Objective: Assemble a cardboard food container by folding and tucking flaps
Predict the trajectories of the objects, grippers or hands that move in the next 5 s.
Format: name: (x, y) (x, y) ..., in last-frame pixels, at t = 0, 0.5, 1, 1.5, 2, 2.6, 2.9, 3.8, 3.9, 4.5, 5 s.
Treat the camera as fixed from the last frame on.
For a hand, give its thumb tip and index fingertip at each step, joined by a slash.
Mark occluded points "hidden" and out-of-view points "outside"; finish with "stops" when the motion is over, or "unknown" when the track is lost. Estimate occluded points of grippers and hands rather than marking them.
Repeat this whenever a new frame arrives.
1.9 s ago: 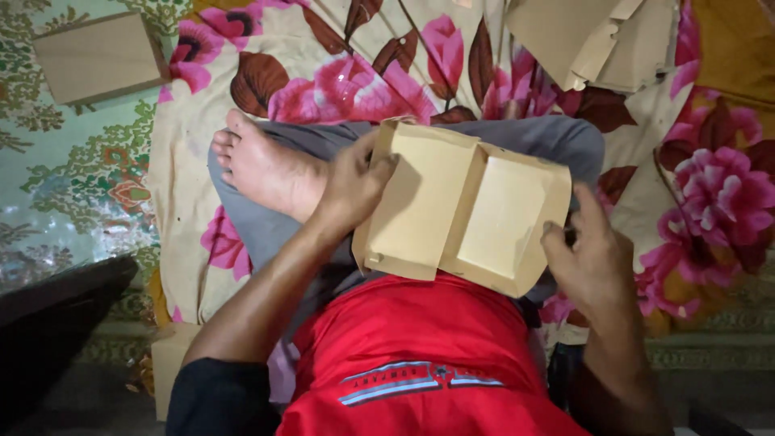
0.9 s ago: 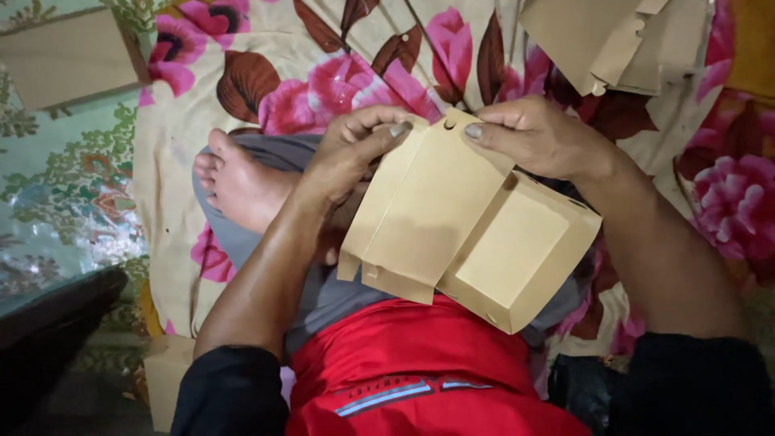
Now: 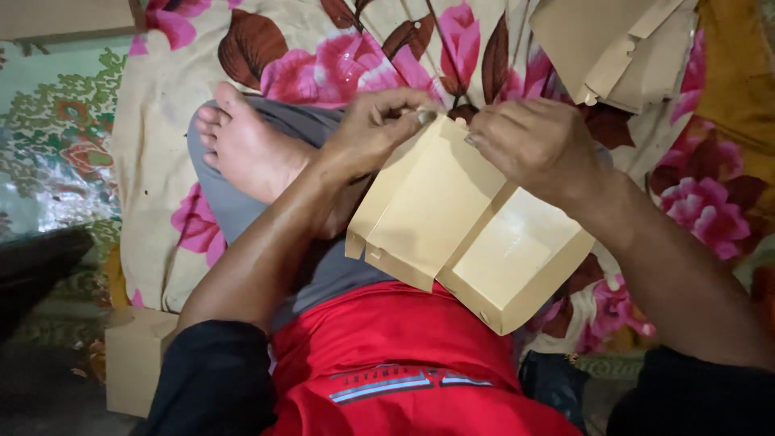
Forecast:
left hand: (429, 114)/(443, 108) (424, 109)/(428, 121) (429, 109)/(433, 120) (431, 110)/(430, 125) (432, 111)/(437, 121) (425, 106)/(430, 114) (427, 109)/(436, 111) (424, 110)/(421, 112) (425, 111)/(422, 111) (425, 113)/(419, 117) (423, 121)/(423, 127)
right hand: (468, 131)/(476, 128) (472, 134)/(477, 110) (465, 130)/(455, 119) (459, 146)/(454, 127) (463, 158)/(457, 129) (468, 140)/(458, 119) (464, 130)/(455, 115) (445, 105)/(457, 122) (440, 105)/(442, 117) (477, 140)/(475, 134) (460, 137)/(457, 138)

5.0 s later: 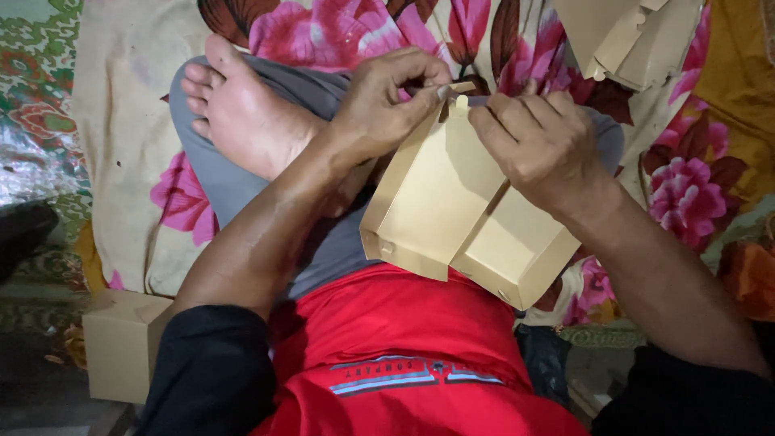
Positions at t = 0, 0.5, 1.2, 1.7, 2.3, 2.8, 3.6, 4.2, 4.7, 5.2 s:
left hand: (438, 86)/(438, 94) (439, 106)/(452, 94) (435, 111)/(449, 100) (432, 106)/(444, 94) (426, 107)/(441, 100) (427, 116)/(439, 108) (429, 109)/(438, 109) (433, 117)/(441, 112) (428, 110)/(434, 118) (426, 111)/(438, 120)
right hand: (480, 107)/(477, 109) (473, 112)/(465, 119) (473, 122)/(476, 121) (454, 126)/(452, 110) (452, 139)/(457, 113) (452, 128)/(454, 111) (453, 125)/(454, 110) (454, 127)/(455, 114) stops

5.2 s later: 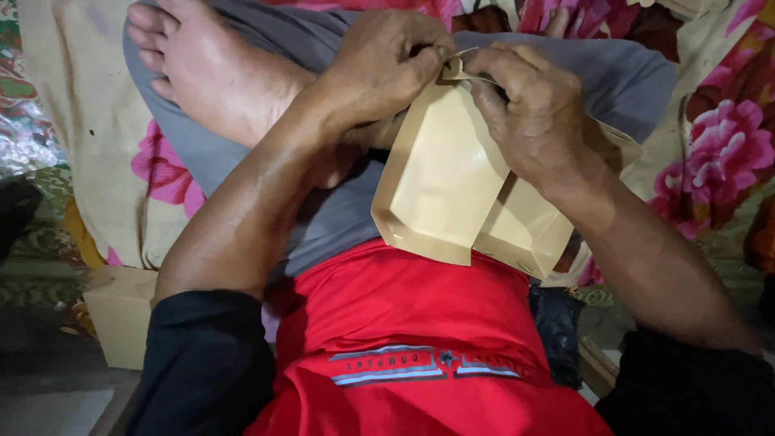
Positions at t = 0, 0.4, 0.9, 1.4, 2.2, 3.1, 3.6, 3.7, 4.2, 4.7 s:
left hand: (432, 57)/(448, 68) (432, 59)/(445, 70) (435, 66)/(447, 64) (435, 60)/(459, 66) (445, 41)/(443, 49) (444, 53)/(442, 69) (457, 65)/(457, 76) (440, 71)/(456, 75) (431, 64)/(446, 61) (427, 66)/(438, 63)
right hand: (470, 80)/(471, 57) (473, 79)/(481, 33) (470, 73)/(469, 52) (474, 76)/(470, 51) (479, 73)/(475, 53) (476, 75)/(471, 58) stops

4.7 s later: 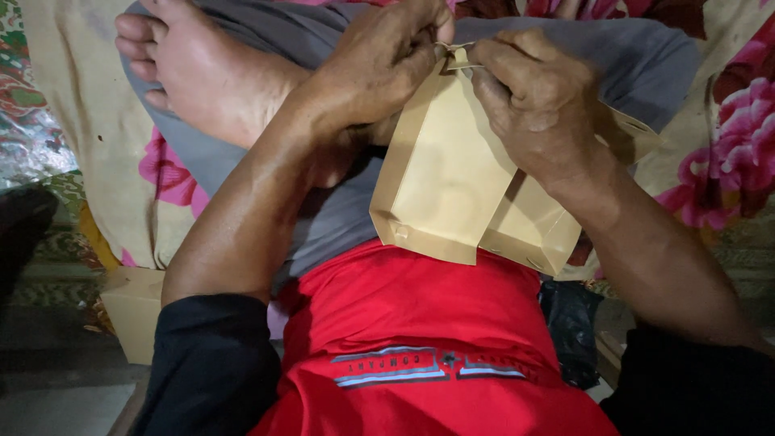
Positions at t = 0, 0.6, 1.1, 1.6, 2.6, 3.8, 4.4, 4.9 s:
tan cardboard clamshell food container: (507, 171) (508, 171) (513, 168) (520, 155) (494, 134) (496, 152) stops
left hand: (425, 58)/(436, 55) (437, 44)/(442, 54) (446, 31)/(463, 34) (454, 39)/(469, 29) outside (434, 16)/(437, 42) (430, 34)/(440, 40) (435, 42)/(436, 56)
right hand: (481, 59)/(471, 50) (485, 63)/(477, 50) (489, 54)/(487, 57) (505, 33)/(505, 30) (472, 3)/(481, 4) (466, 46)/(471, 19) (461, 49)/(466, 29) (464, 55)/(464, 28)

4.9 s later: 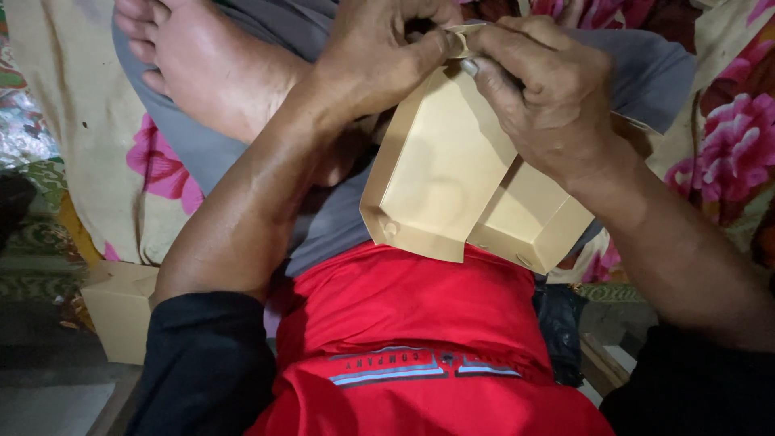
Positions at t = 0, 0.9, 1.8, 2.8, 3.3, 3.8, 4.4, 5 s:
left hand: (447, 43)/(447, 58) (457, 42)/(435, 61) (451, 44)/(462, 41) (465, 39)/(461, 30) (464, 32)/(453, 41) (458, 38)/(448, 46) (452, 29)/(433, 52) (438, 40)/(418, 60)
right hand: (475, 59)/(477, 31) (482, 47)/(482, 33) (488, 43)/(479, 38) (480, 52)/(492, 39) (481, 49)/(495, 46) (483, 43)/(483, 42) (492, 43)/(485, 49) (482, 46)/(479, 46)

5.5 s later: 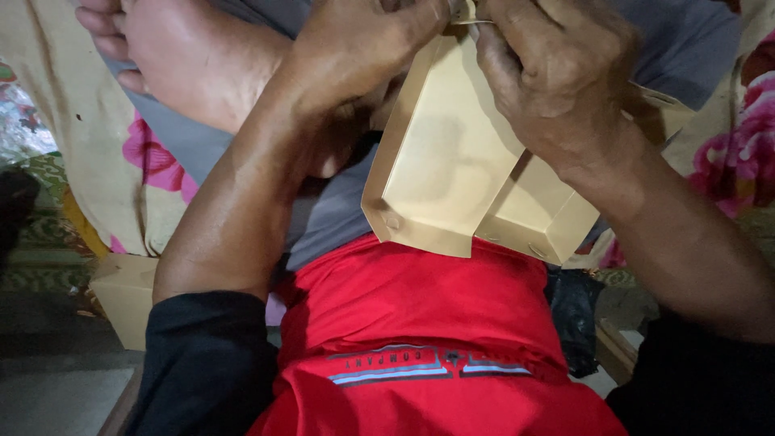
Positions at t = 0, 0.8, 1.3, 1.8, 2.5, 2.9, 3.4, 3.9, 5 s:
left hand: (443, 5)/(423, 35) (450, 18)/(450, 32) (455, 16)/(458, 27) (445, 28)/(434, 45) (437, 10)/(410, 34) (445, 10)/(430, 29) (443, 8)/(418, 30) outside/(412, 23) outside/(434, 29)
right hand: (486, 19)/(483, 5) (489, 22)/(485, 11) (483, 20)/outside (489, 17)/outside (477, 13)/(507, 17) (482, 8)/(486, 3) (489, 17)/(492, 13) (489, 17)/(497, 13) unknown

